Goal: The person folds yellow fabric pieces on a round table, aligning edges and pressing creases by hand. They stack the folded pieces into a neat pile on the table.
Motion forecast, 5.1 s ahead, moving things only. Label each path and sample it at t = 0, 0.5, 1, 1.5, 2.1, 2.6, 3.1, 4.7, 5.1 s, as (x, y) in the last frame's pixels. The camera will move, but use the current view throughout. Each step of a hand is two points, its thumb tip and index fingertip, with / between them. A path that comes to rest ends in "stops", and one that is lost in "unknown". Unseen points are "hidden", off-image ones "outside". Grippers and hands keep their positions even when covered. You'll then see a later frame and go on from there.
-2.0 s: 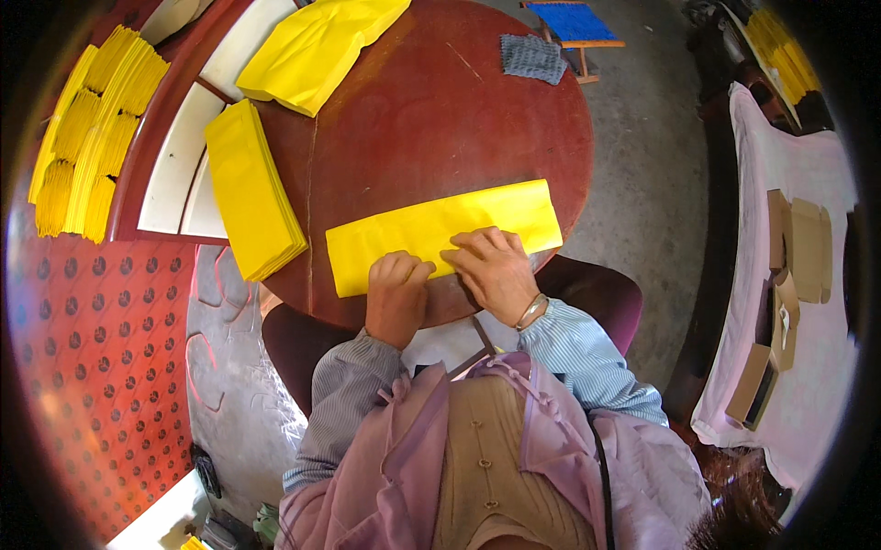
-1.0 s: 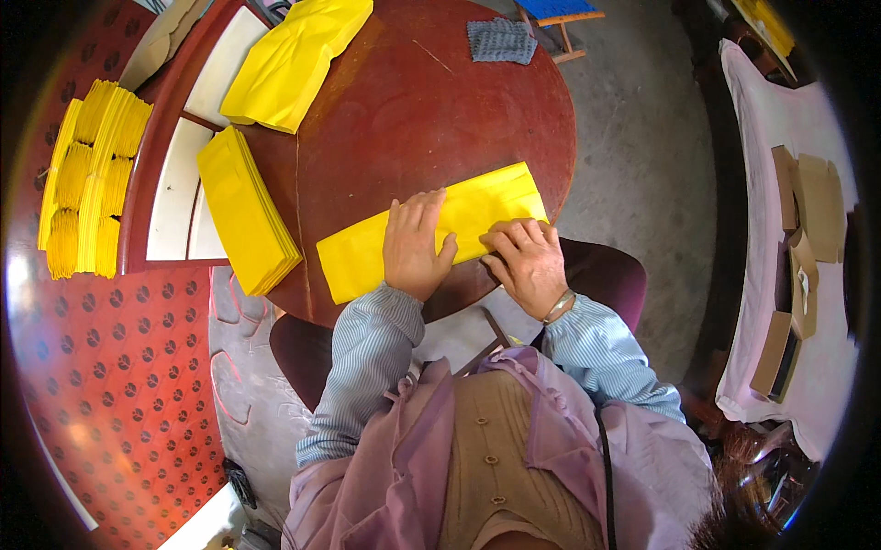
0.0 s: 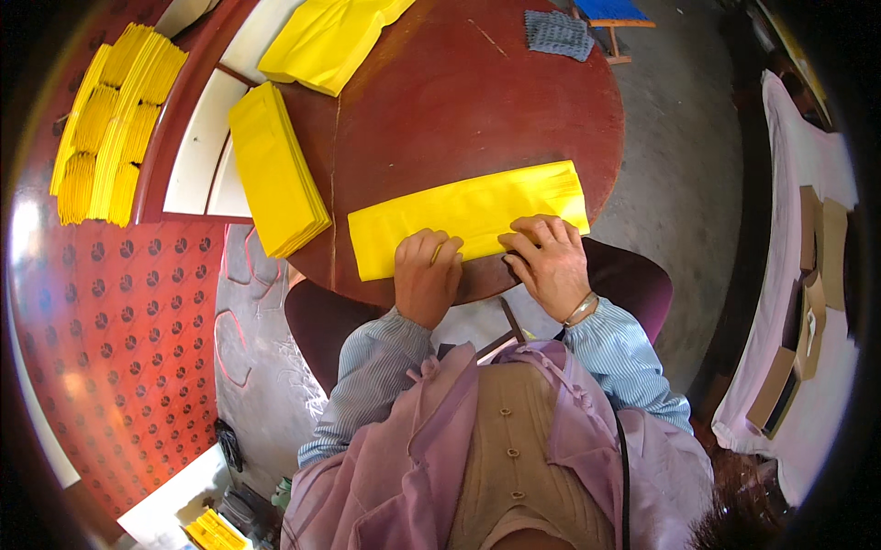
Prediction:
folded yellow fabric piece: (469, 216) (454, 223) (448, 228) (458, 227) (458, 201) (462, 201) (465, 203) (459, 203) (463, 216)
left hand: (456, 259)/(457, 242) (431, 271)/(429, 254) (404, 282)/(398, 270) (452, 274)/(453, 252) (444, 254)/(440, 231) (457, 247)/(455, 231) (463, 253)/(465, 240) (436, 245)/(372, 195) (437, 228)/(391, 169)
right hand: (512, 257)/(510, 239) (494, 250)/(487, 236) (511, 255)/(508, 242) (540, 254)/(540, 245) (561, 232)/(559, 219) (551, 226)/(551, 214) (545, 232)/(546, 221) (529, 198)/(545, 152) (556, 212)/(561, 179)

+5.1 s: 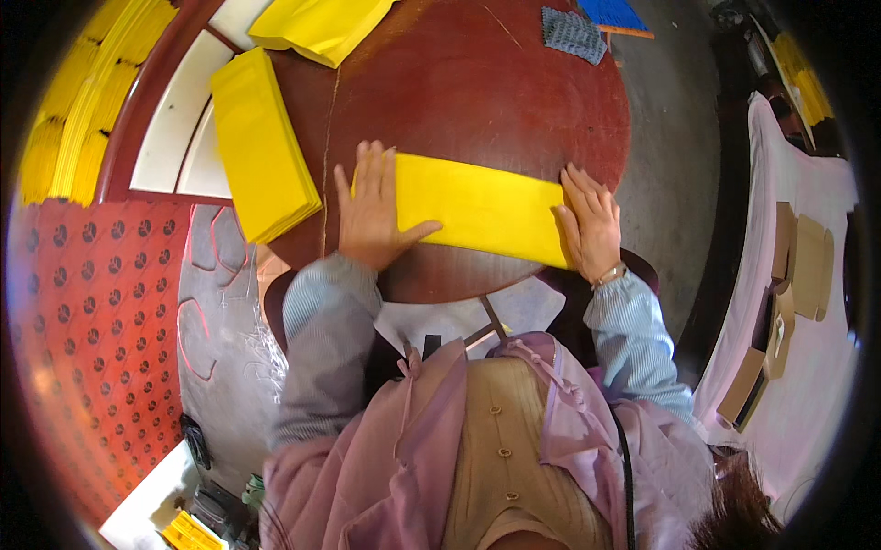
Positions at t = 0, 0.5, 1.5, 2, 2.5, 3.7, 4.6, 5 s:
folded yellow fabric piece: (475, 208) (465, 235) (427, 264) (436, 207) (433, 184) (435, 183) (431, 192) (296, 134)
stack of folded yellow fabric: (262, 146) (262, 146) (262, 146) (262, 146) (284, 124) (286, 132) (216, 181) (182, 242)
left hand: (436, 218)/(392, 151) (397, 271)/(400, 264) (401, 306)/(410, 284) (251, 207)/(247, 194) (262, 135)/(252, 130) (260, 125)/(258, 133) (188, 175)/(201, 150) (163, 251)/(176, 218)
right hand: (558, 210)/(565, 177) (529, 277)/(533, 273) (448, 258)/(439, 242) (458, 207)/(462, 181) (365, 127)/(364, 78) (489, 186)/(500, 154) (467, 184)/(451, 164) (336, 115)/(322, 91)

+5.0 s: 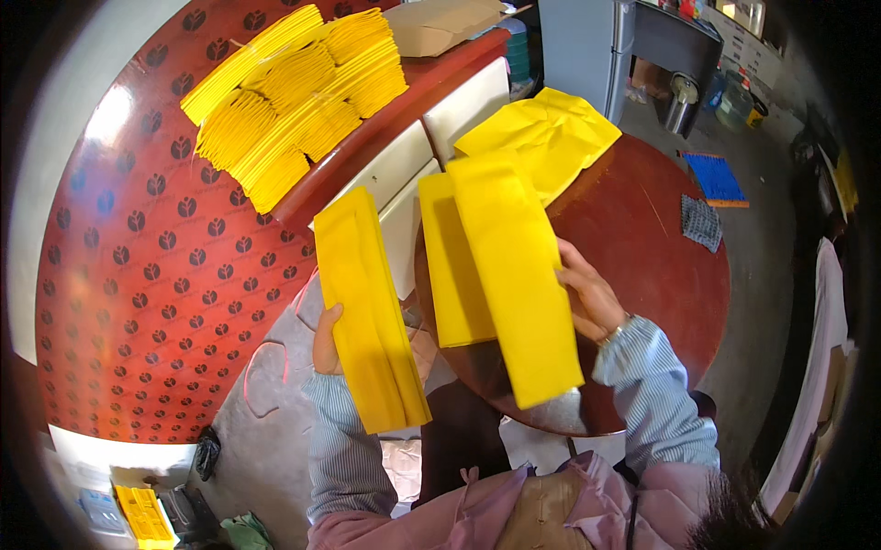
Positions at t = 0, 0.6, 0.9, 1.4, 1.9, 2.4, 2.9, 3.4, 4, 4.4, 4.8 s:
folded yellow fabric piece: (518, 272) (467, 255) (467, 252) (465, 255) (486, 262) hidden hidden hidden hidden hidden hidden
stack of folded yellow fabric: (369, 311) (363, 313) (369, 308) (379, 306) (443, 250) (459, 252) (462, 252) (461, 260) (477, 287) (466, 277) (439, 262)
left hand: (335, 306)/(355, 283) (330, 312)/(349, 294) (337, 307)/(357, 289) (346, 302)/(367, 286) (413, 240)/(420, 220) (429, 245)/(430, 237) (429, 252)/(412, 241) (440, 251)/(433, 242) (468, 274)/(444, 264) (435, 279)/(435, 265) (483, 301)/(467, 266)
right hand: (551, 269)/(537, 241) (488, 239)/(482, 220) (487, 240)/(479, 220) (482, 247)/(485, 225) (493, 239)/(487, 227) (480, 260)/(482, 235) (492, 254)/(492, 235) (489, 248)/(488, 228) (515, 264)/(512, 242) (526, 237)/(518, 225) (558, 289)/(539, 276)

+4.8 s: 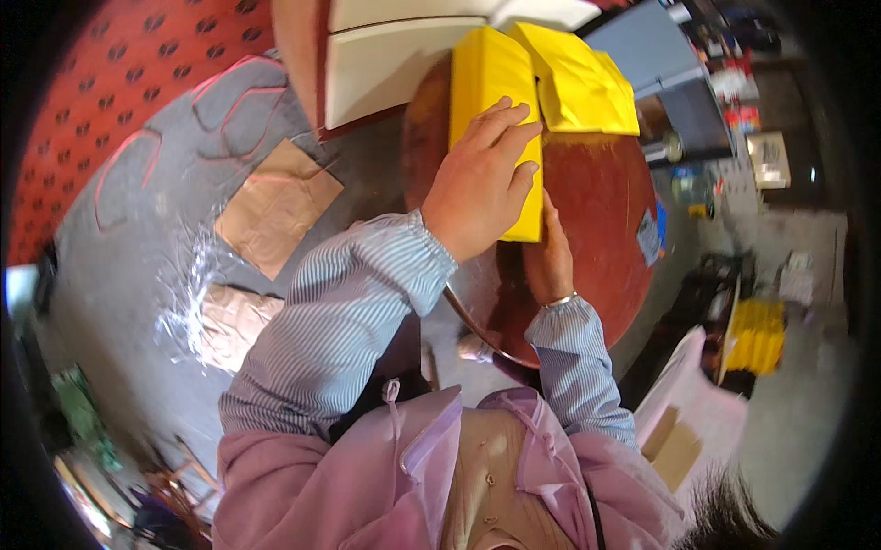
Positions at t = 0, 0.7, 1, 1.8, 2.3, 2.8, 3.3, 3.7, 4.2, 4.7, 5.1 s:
stack of folded yellow fabric: (498, 103) (498, 129) (482, 118) (476, 115) (473, 113) (470, 109) (468, 108) (471, 113) (468, 110) stops
left hand: (520, 172)/(525, 128) (469, 195)/(474, 179) (455, 210)/(459, 171) (457, 198)/(492, 155) (454, 196)/(476, 192) (448, 196)/(467, 187) (446, 192)/(479, 158) (453, 192)/(501, 169) (451, 185)/(466, 188) (462, 189)/(457, 180) (455, 190)/(461, 179)
right hand: (553, 206)/(532, 182) (498, 238)/(503, 212) (479, 239)/(495, 211) (463, 253)/(475, 229) (462, 254)/(469, 224) (472, 241)/(469, 218) (478, 241)/(461, 219) (478, 242)/(461, 213) (468, 245)/(478, 213) stops

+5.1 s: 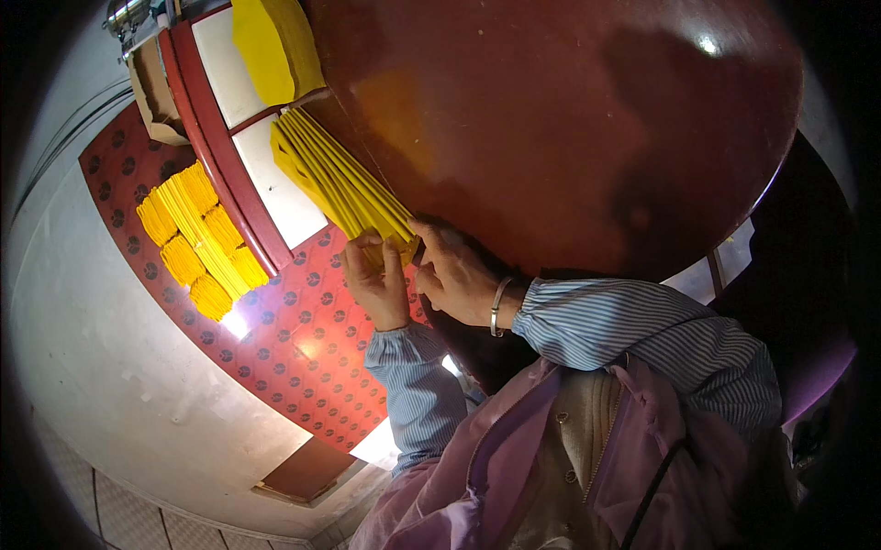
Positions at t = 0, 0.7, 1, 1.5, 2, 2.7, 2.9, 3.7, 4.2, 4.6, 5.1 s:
stack of folded yellow fabric: (340, 183) (335, 185) (335, 188) (328, 196) (324, 198) (327, 193) (329, 192) (333, 188) (336, 185) (340, 178) (327, 213)
left hand: (387, 242)/(377, 239) (387, 241)/(381, 237) (381, 250)/(377, 226) (387, 257)/(375, 223) (399, 246)/(367, 220) (403, 236)/(370, 222) (403, 239)/(368, 224) (394, 254)/(389, 224) (388, 256)/(393, 231) (385, 258)/(389, 233) (408, 247)/(370, 213)
right hand: (421, 268)/(413, 218) (426, 271)/(413, 227) (428, 271)/(414, 225) (431, 273)/(416, 224) (434, 273)/(413, 221) (433, 273)/(413, 224) (431, 273)/(413, 224) (429, 279)/(412, 228) (427, 274)/(415, 219) (424, 276)/(411, 223) (437, 263)/(432, 206)

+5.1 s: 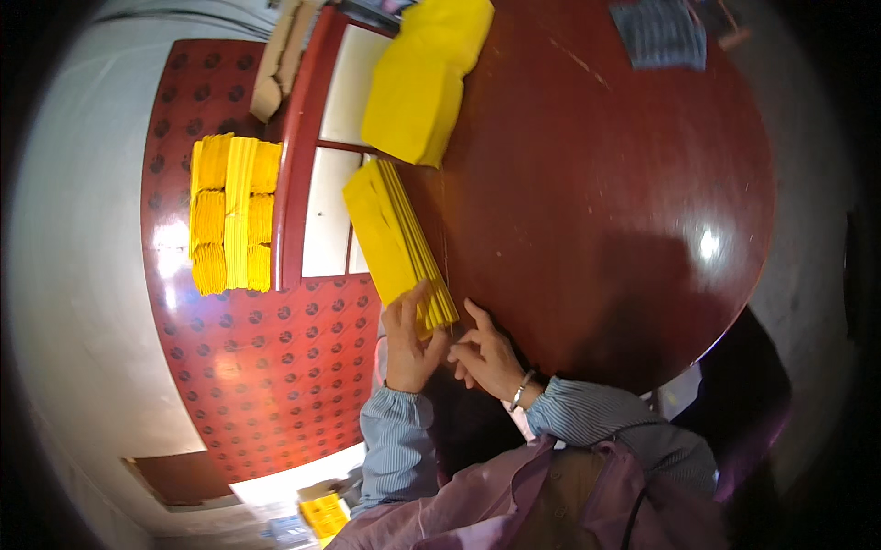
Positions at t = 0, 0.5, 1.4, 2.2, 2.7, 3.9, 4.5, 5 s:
unfolded yellow fabric sheet: (423, 82) (410, 78) (424, 78) (413, 76) (400, 77) (605, 171) (612, 238) (599, 255)
left hand: (436, 327)/(422, 286) (444, 153)/(418, 133) (430, 143)/(414, 133) (428, 135)/(420, 125) (383, 129)/(380, 121) (491, 127)/(506, 114) (555, 310)/(545, 279) (531, 264)/(510, 223)
right hand: (455, 349)/(466, 305) (525, 247)/(516, 220) (527, 263)/(514, 242) (436, 112)/(440, 116) (420, 99)/(435, 91) (708, 205)/(681, 169) (697, 150)/(688, 129) (662, 203)/(649, 137)

